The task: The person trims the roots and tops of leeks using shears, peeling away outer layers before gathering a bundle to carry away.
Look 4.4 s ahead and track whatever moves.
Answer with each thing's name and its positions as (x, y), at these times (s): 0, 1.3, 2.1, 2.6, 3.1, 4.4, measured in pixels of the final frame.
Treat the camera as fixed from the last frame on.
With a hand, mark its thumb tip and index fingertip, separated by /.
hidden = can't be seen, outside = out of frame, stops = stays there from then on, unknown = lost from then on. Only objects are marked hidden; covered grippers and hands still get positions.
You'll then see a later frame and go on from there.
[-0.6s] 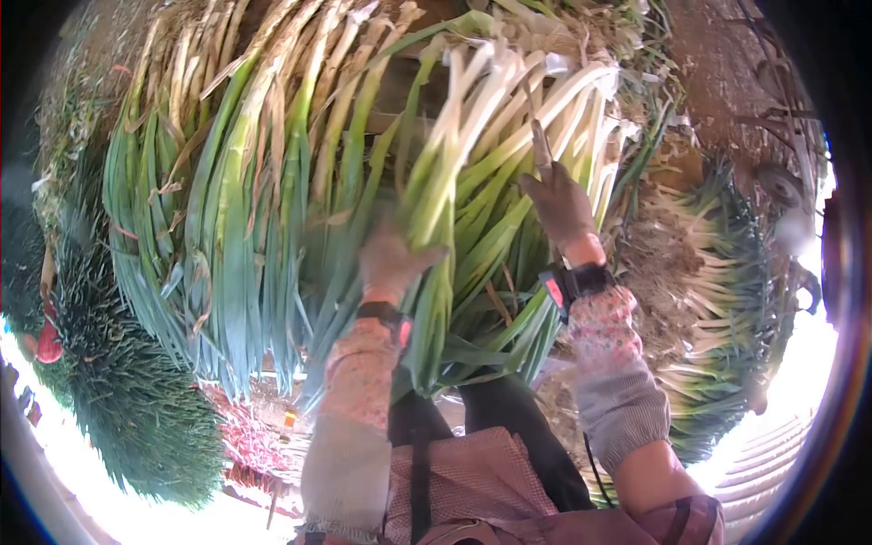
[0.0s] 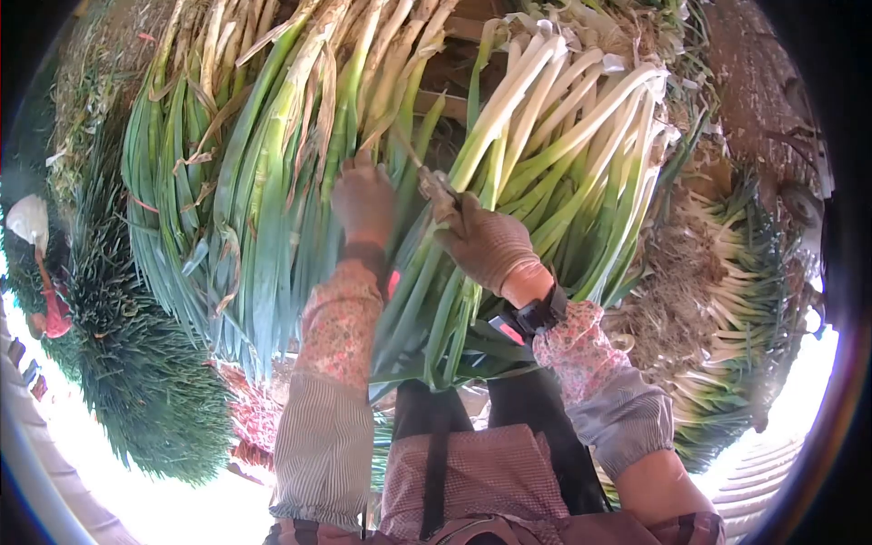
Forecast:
metal shears: (432, 187) (467, 191) (452, 197) (449, 229) (455, 186) (505, 97)
leek with pale green stalk: (396, 136) (422, 134) (422, 159) (414, 159) (412, 162) (422, 195)
left hand: (381, 166)/(368, 159) (430, 167)/(431, 169) (423, 181)/(404, 164) (420, 183)/(394, 173) (416, 186)/(387, 176) (426, 220)/(405, 203)
right hand: (440, 231)/(462, 211) (473, 247)/(494, 221) (462, 245)/(484, 230) (450, 274)/(475, 260) (450, 236)/(475, 219) (493, 136)/(519, 128)

